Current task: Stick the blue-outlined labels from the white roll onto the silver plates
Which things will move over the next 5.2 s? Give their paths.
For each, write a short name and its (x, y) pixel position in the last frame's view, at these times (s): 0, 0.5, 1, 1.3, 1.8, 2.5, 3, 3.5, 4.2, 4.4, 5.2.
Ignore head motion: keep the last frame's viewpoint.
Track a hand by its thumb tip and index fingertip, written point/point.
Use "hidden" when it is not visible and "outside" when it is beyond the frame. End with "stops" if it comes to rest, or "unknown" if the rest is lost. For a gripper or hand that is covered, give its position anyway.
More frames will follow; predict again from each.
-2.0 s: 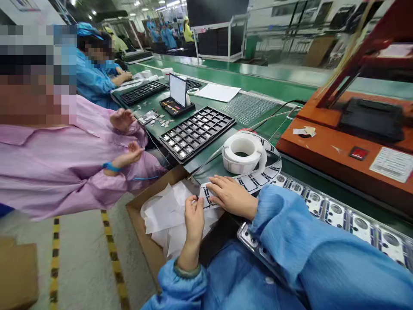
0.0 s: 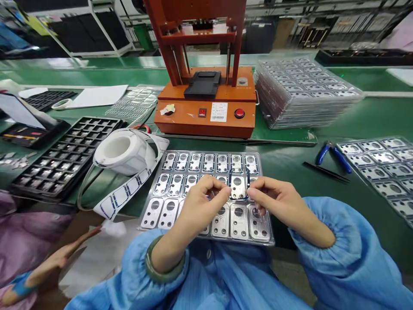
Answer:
blue-outlined label: (238, 187) (238, 187) (239, 185) (239, 185) (239, 186) (236, 188) (218, 178) (160, 199) (159, 202) (157, 197) (156, 202)
silver plate with holes: (237, 187) (237, 187) (237, 187) (237, 187) (237, 187) (236, 191) (220, 177) (176, 191) (172, 197) (170, 194) (172, 201)
left hand: (229, 189)/(227, 194) (232, 191)/(232, 195) (233, 190)/(233, 194) (233, 190)/(233, 195) (232, 193)/(233, 195) (229, 195)/(230, 196) (214, 188)/(214, 192) (153, 210)/(156, 212) (154, 209)/(149, 203) (152, 206)/(151, 200) (152, 208)/(157, 210)
right hand: (245, 191)/(249, 197) (244, 192)/(245, 200) (244, 192)/(245, 200) (244, 193)/(245, 200) (244, 194)/(244, 202) (242, 199)/(245, 204) (228, 187)/(227, 190) (169, 205)/(173, 204) (170, 201)/(171, 203) (171, 199)/(170, 202) (171, 204)/(163, 207)

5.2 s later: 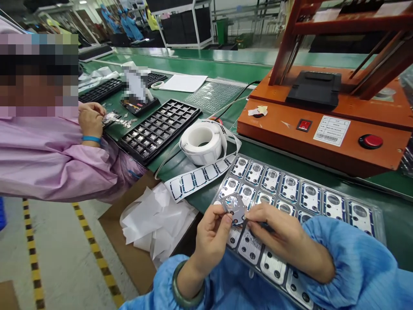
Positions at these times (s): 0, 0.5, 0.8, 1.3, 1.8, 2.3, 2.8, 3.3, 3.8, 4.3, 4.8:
blue-outlined label: (235, 210) (233, 216) (233, 222) (233, 227) (233, 230) (231, 224) (230, 218) (236, 226) (244, 233) (251, 244) (253, 240)
silver plate with holes: (235, 208) (233, 215) (233, 221) (233, 226) (233, 230) (232, 225) (231, 220) (237, 228) (245, 234) (251, 245) (252, 241)
left hand: (230, 216)/(230, 217) (225, 217)/(230, 221) (217, 218)/(224, 216) (216, 220)/(227, 218) unknown
right hand: (253, 223)/(246, 223) (251, 230)/(246, 232) (249, 233)/(246, 236) (248, 237)/(246, 241) (247, 238)/(245, 242) (247, 244)/(243, 240) (247, 224)/(246, 224) (244, 222)/(250, 235) (245, 212)/(250, 227) (246, 221)/(258, 234) (256, 178)/(253, 166)

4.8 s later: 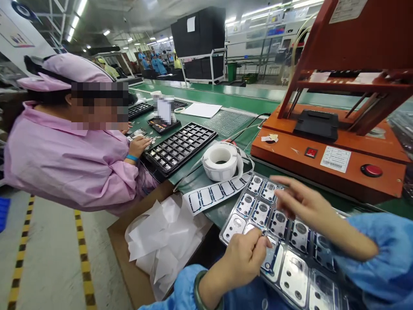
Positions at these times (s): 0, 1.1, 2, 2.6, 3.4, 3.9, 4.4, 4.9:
blue-outlined label: (272, 257) (260, 247) (209, 233) (230, 254) (355, 254) (358, 269) (358, 269) hidden
silver plate with holes: (272, 257) (260, 247) (209, 233) (230, 254) (355, 254) (358, 269) (358, 269) hidden
left hand: (264, 240)/(272, 252) (252, 226)/(261, 241) (192, 218)/(203, 232) (216, 238)/(227, 254) (281, 249)/(279, 226) (241, 234)/(237, 221) (194, 223)/(188, 218) (189, 210)/(183, 205)
right hand: (275, 193)/(269, 184) (255, 221)/(260, 237) (241, 241)/(250, 257) (224, 234)/(233, 245) (365, 279)/(365, 301) (392, 282)/(386, 265) (377, 270)/(358, 253) (230, 215)/(222, 214)

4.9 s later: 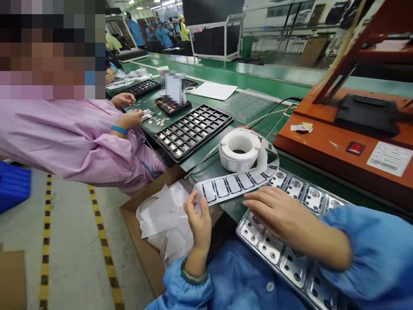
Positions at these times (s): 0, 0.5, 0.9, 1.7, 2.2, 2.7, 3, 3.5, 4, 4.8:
blue-outlined label: (209, 191) (209, 191) (209, 196) (205, 198) (200, 205) (204, 197) (207, 195) (210, 190) (249, 199) outside
left hand: (204, 199)/(196, 193) (208, 192)/(199, 188) (206, 194)/(201, 190) (204, 201)/(202, 201) (201, 215)/(201, 214) (184, 206)/(192, 202) (189, 205)/(197, 200) (181, 195)/(175, 188) (233, 204)/(234, 198) outside
right hand: (255, 211)/(244, 208) (221, 189)/(215, 187) (218, 191)/(212, 185) (215, 195)/(210, 186) (213, 196)/(208, 185) (215, 193)/(212, 190) (215, 199)/(216, 201) (218, 190)/(220, 195) (256, 202)/(258, 208) outside

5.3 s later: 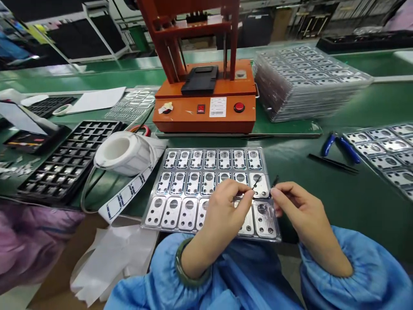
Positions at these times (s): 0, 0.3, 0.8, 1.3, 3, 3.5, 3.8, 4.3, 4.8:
blue-outlined label: (265, 187) (263, 183) (261, 181) (260, 181) (260, 189) (257, 185) (214, 181) (147, 195) (153, 190)
silver plate with holes: (259, 184) (259, 184) (259, 184) (259, 184) (260, 186) (258, 184) (217, 176) (153, 191) (156, 187)
left hand: (250, 193)/(252, 197) (255, 189)/(257, 192) (255, 186)/(256, 191) (254, 188)/(255, 192) (258, 195)/(254, 190) (256, 197)/(254, 184) (207, 201)/(208, 188) (143, 211)/(145, 206) (151, 210)/(147, 199)

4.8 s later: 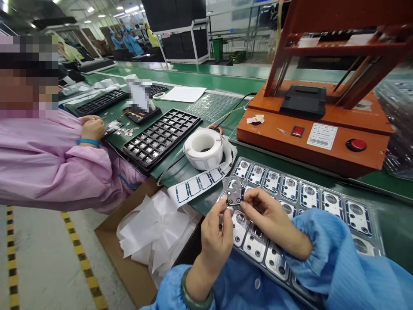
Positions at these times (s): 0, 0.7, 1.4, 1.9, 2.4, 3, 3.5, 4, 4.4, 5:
blue-outlined label: (234, 195) (234, 202) (233, 203) (231, 206) (229, 212) (228, 217) (229, 221) (231, 224) (233, 218) (233, 219)
silver plate with holes: (233, 191) (234, 198) (233, 201) (231, 205) (228, 211) (228, 218) (229, 221) (230, 224) (232, 218) (232, 219)
left hand: (226, 214)/(225, 200) (229, 209)/(222, 196) (229, 210)/(226, 201) (225, 211)/(224, 207) (217, 212)/(220, 208) (213, 212)/(217, 209) (212, 213)/(217, 213) (215, 214)/(223, 216) (218, 207)/(223, 210) (220, 210)/(225, 212)
right hand: (242, 203)/(243, 203) (247, 213)/(245, 212) (247, 215)/(245, 212) (246, 217)/(243, 216) (244, 222)/(241, 223) (243, 230)/(242, 232) (242, 233)/(241, 235) (249, 229)/(241, 234) (254, 225)/(242, 213) (239, 221)/(247, 231)

